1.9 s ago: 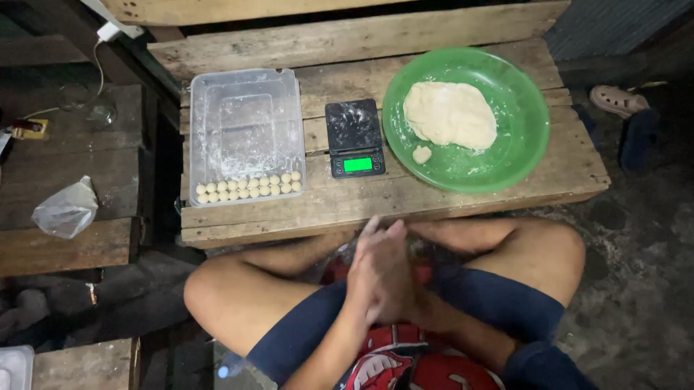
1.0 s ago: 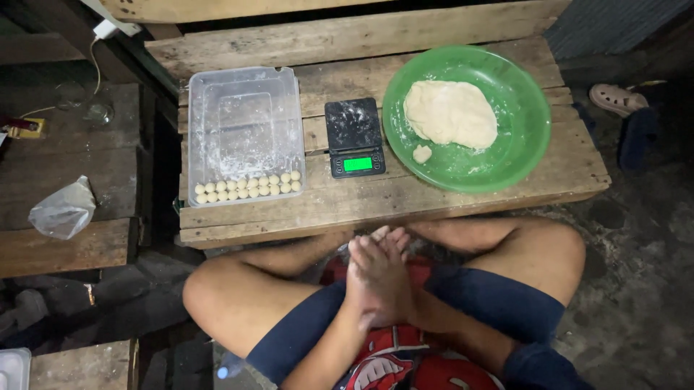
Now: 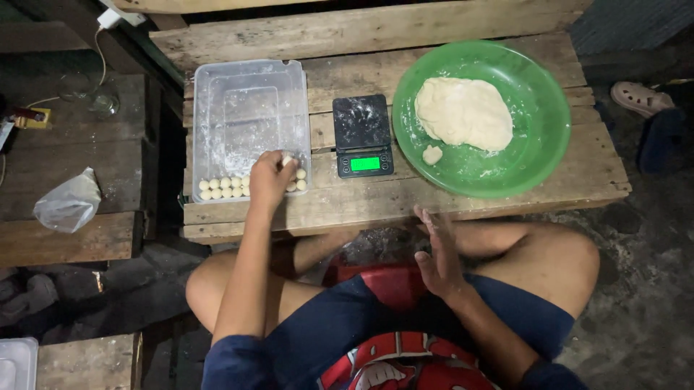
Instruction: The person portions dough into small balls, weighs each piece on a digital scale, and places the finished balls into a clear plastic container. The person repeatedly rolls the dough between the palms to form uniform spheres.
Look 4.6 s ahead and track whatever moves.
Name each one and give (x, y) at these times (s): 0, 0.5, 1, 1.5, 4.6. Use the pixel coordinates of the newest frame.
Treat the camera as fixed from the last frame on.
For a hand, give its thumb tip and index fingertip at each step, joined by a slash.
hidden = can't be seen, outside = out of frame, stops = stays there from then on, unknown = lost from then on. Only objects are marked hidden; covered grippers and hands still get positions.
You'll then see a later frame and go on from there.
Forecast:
small dough lump: (433, 155) (433, 155) (433, 155) (430, 156) (374, 279)
left hand: (298, 165)/(287, 159) (300, 160)/(295, 161) (314, 178)/(309, 162) (383, 255)/(377, 260) (356, 257)/(381, 214)
right hand: (415, 253)/(425, 211) (416, 249)/(422, 212) (416, 240)/(426, 204) (437, 163)/(428, 156) (377, 316)/(387, 243)

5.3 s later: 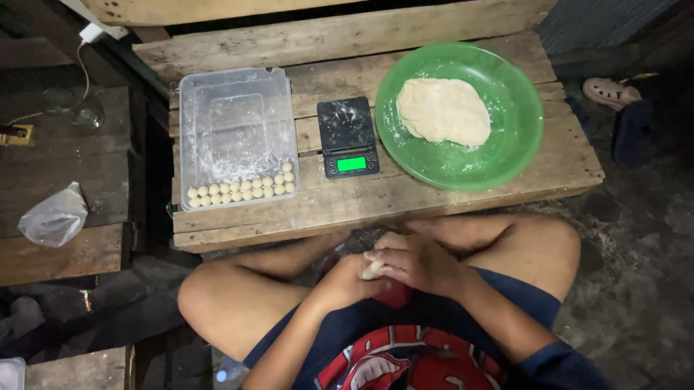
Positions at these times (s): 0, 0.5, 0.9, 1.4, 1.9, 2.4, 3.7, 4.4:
small dough lump: (372, 269) (372, 257) (357, 257) (291, 218) (305, 222) (311, 220) (357, 234) (334, 230)
torn dough piece: hidden hidden hidden (383, 175) (346, 122) (336, 129) stops
left hand: (388, 278)/(386, 270) (373, 264)/(375, 271) (363, 259)/(363, 260) (299, 218)/(300, 223) (312, 220)/(309, 228) (316, 218)/(315, 228) (358, 240)/(363, 237) (341, 234)/(343, 235)
right hand: (377, 270)/(377, 259) (374, 274)/(373, 257) (372, 259)/(378, 257) (381, 177)/(377, 172) (340, 122)/(344, 108) (341, 140)/(345, 129) (365, 239)/(365, 233) (375, 216)/(375, 216)

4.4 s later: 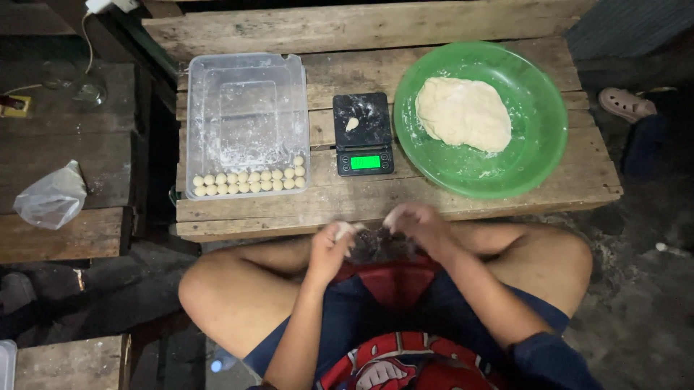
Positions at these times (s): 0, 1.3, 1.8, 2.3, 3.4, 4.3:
small dough lump: (344, 230) (335, 228) (336, 227) (337, 227) (370, 245) (370, 248)
tiny dough scrap: (389, 221) (362, 117) (361, 123) (366, 121) stops
left hand: (351, 234)/(353, 235) (347, 221)/(343, 230) (346, 219)/(342, 230) (347, 222)/(344, 228) (378, 248)/(377, 231) (377, 251)/(375, 253)
right hand: (389, 220)/(388, 219) (362, 119)/(361, 115) (362, 120)/(361, 111) (368, 117)/(363, 105) (381, 255)/(383, 247) (383, 254)/(386, 250)

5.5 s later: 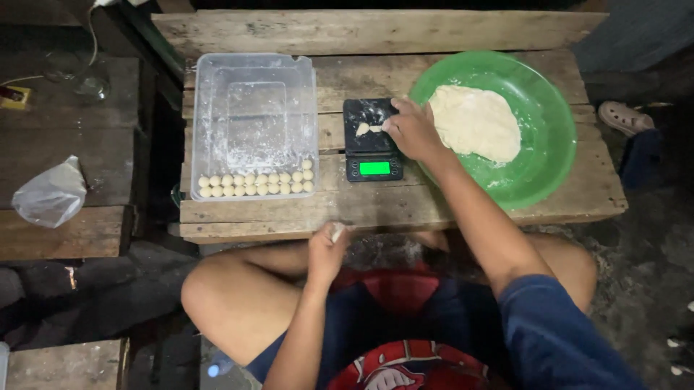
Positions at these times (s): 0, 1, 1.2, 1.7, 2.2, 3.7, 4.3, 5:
small dough lump: (337, 232) (364, 247) (398, 258) (382, 250) (388, 257) (420, 282) (396, 279) (352, 250)
left hand: (348, 230)/(344, 239) (388, 248)/(364, 232) (411, 268)/(392, 234) (390, 255)/(375, 232) (392, 275)/(377, 241) (419, 291)/(419, 257) (403, 288)/(396, 253) (362, 252)/(354, 254)
right hand: (386, 129)/(387, 129) (397, 223)/(386, 219) (412, 224)/(383, 241) (387, 249)/(384, 249) (392, 253)/(387, 249) (433, 267)/(452, 220) (403, 282)/(397, 270) (417, 243)/(411, 243)

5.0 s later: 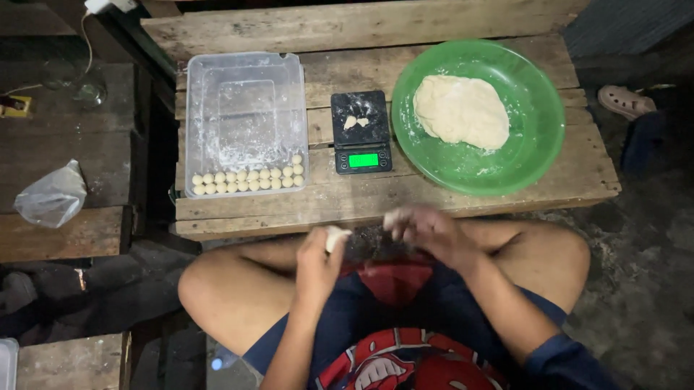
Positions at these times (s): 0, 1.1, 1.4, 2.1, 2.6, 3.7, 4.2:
small dough lump: (336, 237) (333, 232) (332, 231) (402, 250) (448, 146) hidden (442, 148)
left hand: (346, 238)/(338, 241) (337, 228)/(336, 224) (336, 227)/(335, 227) (399, 258)/(393, 225) (395, 272)/(393, 251) (379, 252)/(380, 253) (382, 252)/(382, 253)
right hand: (395, 226)/(391, 227) (360, 118)/(366, 114) (364, 104)/(369, 102) (392, 220)/(390, 231) (447, 140)/(450, 133) (383, 122)/(389, 129) (377, 130)/(390, 132)

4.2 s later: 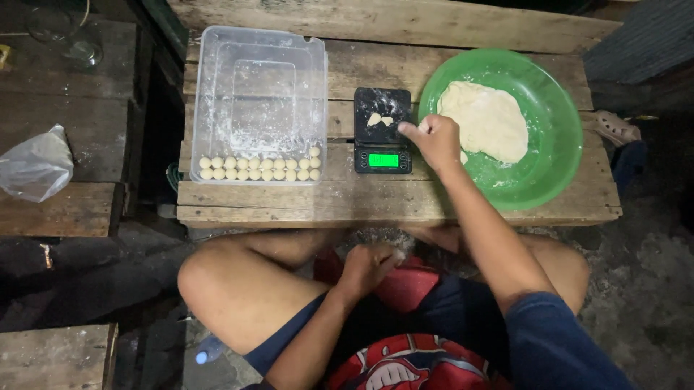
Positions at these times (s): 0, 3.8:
left hand: (401, 258)/(400, 259) (428, 281)/(406, 234)
right hand: (404, 132)/(416, 136) (431, 303)/(455, 256)

